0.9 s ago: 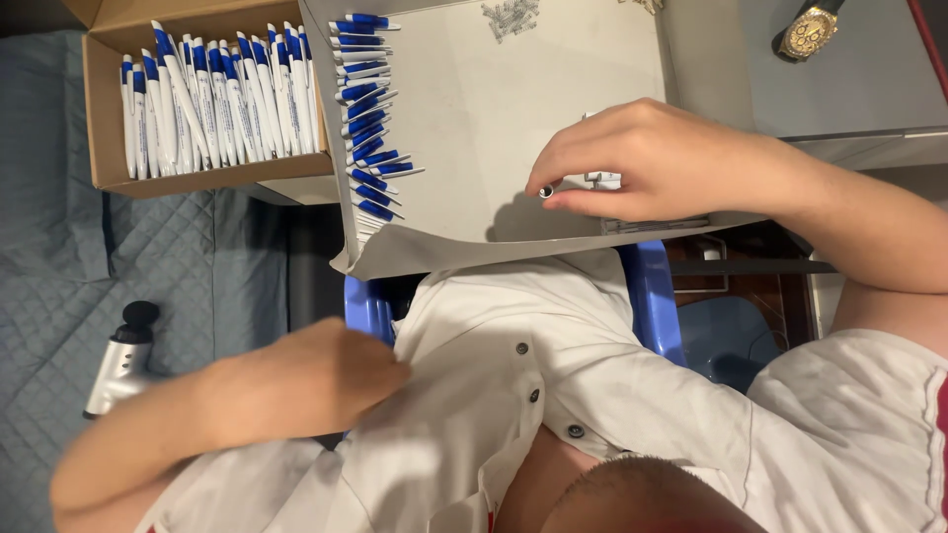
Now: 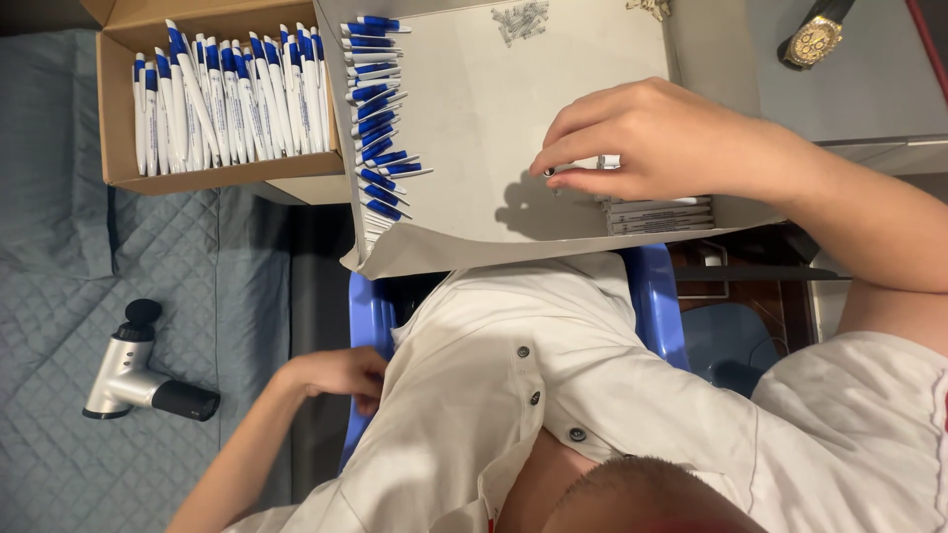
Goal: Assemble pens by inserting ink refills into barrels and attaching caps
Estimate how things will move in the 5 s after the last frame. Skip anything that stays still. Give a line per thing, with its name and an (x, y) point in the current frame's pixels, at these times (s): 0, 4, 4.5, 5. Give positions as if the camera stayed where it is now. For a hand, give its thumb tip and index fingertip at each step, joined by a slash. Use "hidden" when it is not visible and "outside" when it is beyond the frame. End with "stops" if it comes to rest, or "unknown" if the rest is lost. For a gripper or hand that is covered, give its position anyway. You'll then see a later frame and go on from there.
left hand: (381, 401)/(388, 411) (514, 164)/(550, 160) (528, 166)/(544, 163) (532, 167)/(540, 161)

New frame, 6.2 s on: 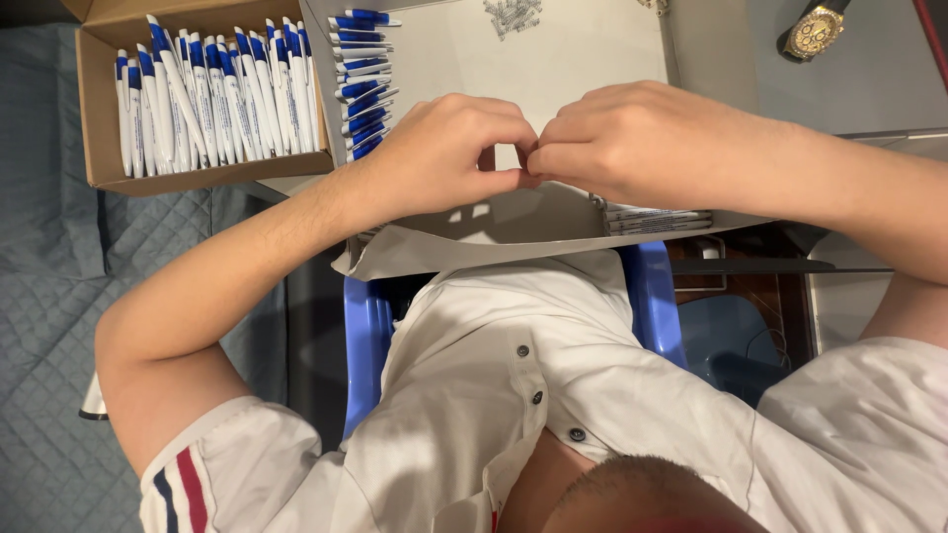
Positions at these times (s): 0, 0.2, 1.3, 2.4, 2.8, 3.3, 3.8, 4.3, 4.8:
white pen barrel: hidden hidden hidden hidden (526, 181) (536, 174) (565, 156) (600, 135) (604, 146)
left hand: (534, 178)/(524, 174) (531, 171)/(522, 169) (524, 164)/(503, 164) (375, 70)/(360, 68) (370, 83)/(375, 80) (355, 67)/(368, 75) (421, 65)/(418, 62) (484, 126)/(495, 115) (502, 170)/(511, 139)
right hand: (554, 167)/(541, 168) (553, 168)/(541, 166) (543, 166)/(542, 163) (546, 190)/(512, 180) (537, 182)/(507, 177) (535, 165)/(508, 155) (583, 121)/(518, 126) (566, 131)/(522, 120) (557, 140)/(545, 137)

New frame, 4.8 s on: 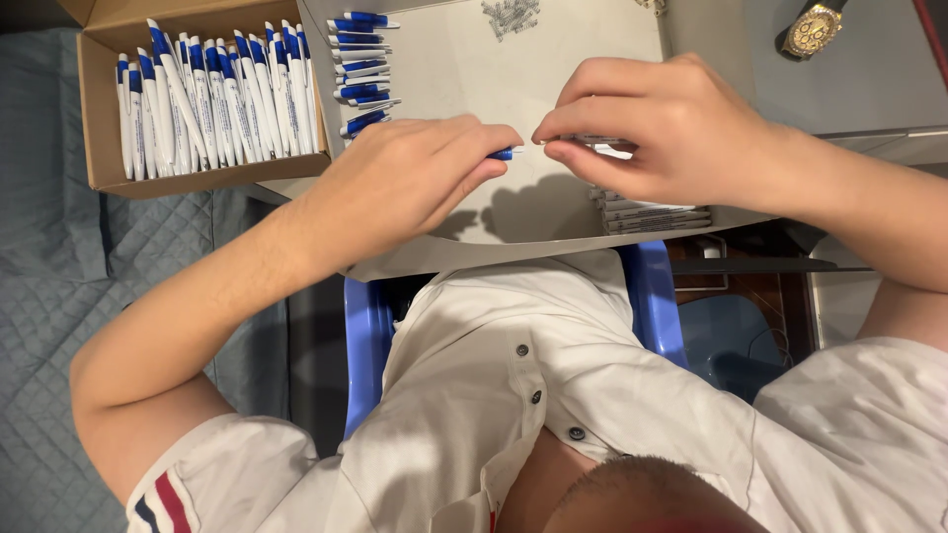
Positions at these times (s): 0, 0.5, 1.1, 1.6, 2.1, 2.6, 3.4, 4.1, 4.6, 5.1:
white pen barrel: (600, 145) (598, 154) hidden hidden hidden (562, 153) (599, 161) (590, 164) (593, 171) (598, 163)
blue pen cap with white clicker: (502, 154) (505, 155) (511, 159) (517, 176) (493, 171) (464, 164) (479, 176) (485, 190) (490, 190) (482, 185)
left hand: (498, 170)/(507, 139) (497, 169)/(502, 145) (510, 172)/(485, 163) (508, 182)/(487, 177) (542, 178)/(525, 155) (482, 163)/(472, 157) (478, 189)/(484, 164) (501, 198)/(514, 171) (514, 198)/(522, 168) (507, 191)/(511, 171)
right hand: (553, 140)/(541, 137) (542, 135)/(540, 134) (534, 159)/(536, 139) (521, 179)/(538, 158) (537, 187)/(560, 129) (629, 166)/(612, 131) (676, 144)/(666, 140) (676, 130)/(662, 149) (689, 126)/(681, 191) (678, 175)/(660, 96)

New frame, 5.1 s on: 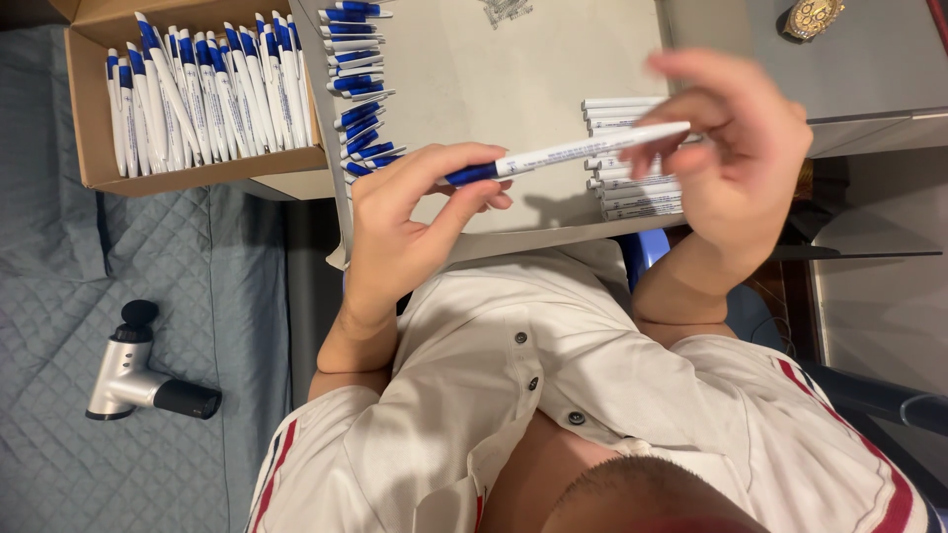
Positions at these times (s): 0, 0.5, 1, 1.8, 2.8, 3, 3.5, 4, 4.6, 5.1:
white pen barrel: (590, 148) (577, 160) (579, 166) (589, 166) (582, 172) (582, 174) (590, 167) (590, 179) (582, 153) (580, 154)
blue pen cap with white clicker: (471, 173) (467, 184) (469, 187) (483, 184) (467, 184) (470, 184) (483, 177) (493, 181) (473, 160) (472, 164)
left hand: (497, 179)/(501, 158) (480, 177)/(495, 189) (490, 183)/(507, 175) (514, 194)/(514, 166) (486, 179)/(500, 179) (493, 182)/(504, 175) (510, 185)/(510, 156) (511, 184)/(517, 157) (479, 164)/(489, 125) (486, 168)/(490, 144)
right hand: (671, 157)/(653, 77) (618, 149)/(616, 137) (627, 139)/(615, 146) (663, 150)/(663, 202) (616, 159)/(610, 164) (626, 169)/(620, 169) (650, 172)/(633, 181) (657, 175)/(651, 211) (611, 144)/(607, 130) (612, 139)/(610, 132)

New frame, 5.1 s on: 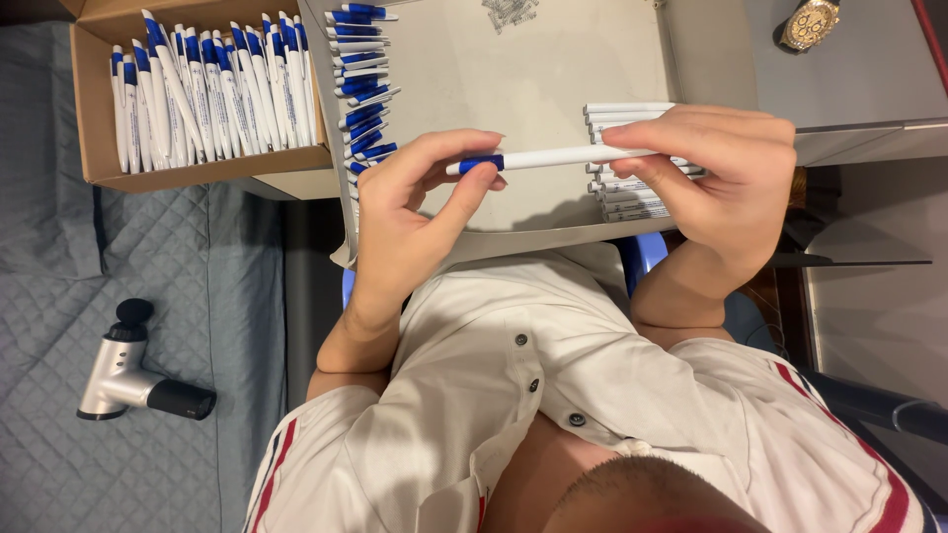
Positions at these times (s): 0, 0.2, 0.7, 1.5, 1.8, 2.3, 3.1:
white pen barrel: (585, 155) (585, 156) (585, 163) (586, 165) (596, 179) (582, 215) (391, 217)
blue pen cap with white clicker: (478, 164) (481, 163) (481, 167) (481, 177) (495, 208) (488, 248) (254, 189)
left hand: (493, 168)/(497, 144) (494, 170)/(493, 141) (501, 169)/(502, 151) (470, 179)/(475, 166) (484, 225)/(489, 197) (489, 269)/(483, 241) (260, 178)/(223, 167)
right hand: (616, 142)/(614, 135) (613, 145)/(614, 135) (620, 148)/(612, 169) (623, 146)/(610, 152) (628, 155)/(615, 168) (617, 191)/(602, 189) (591, 183)/(575, 147)

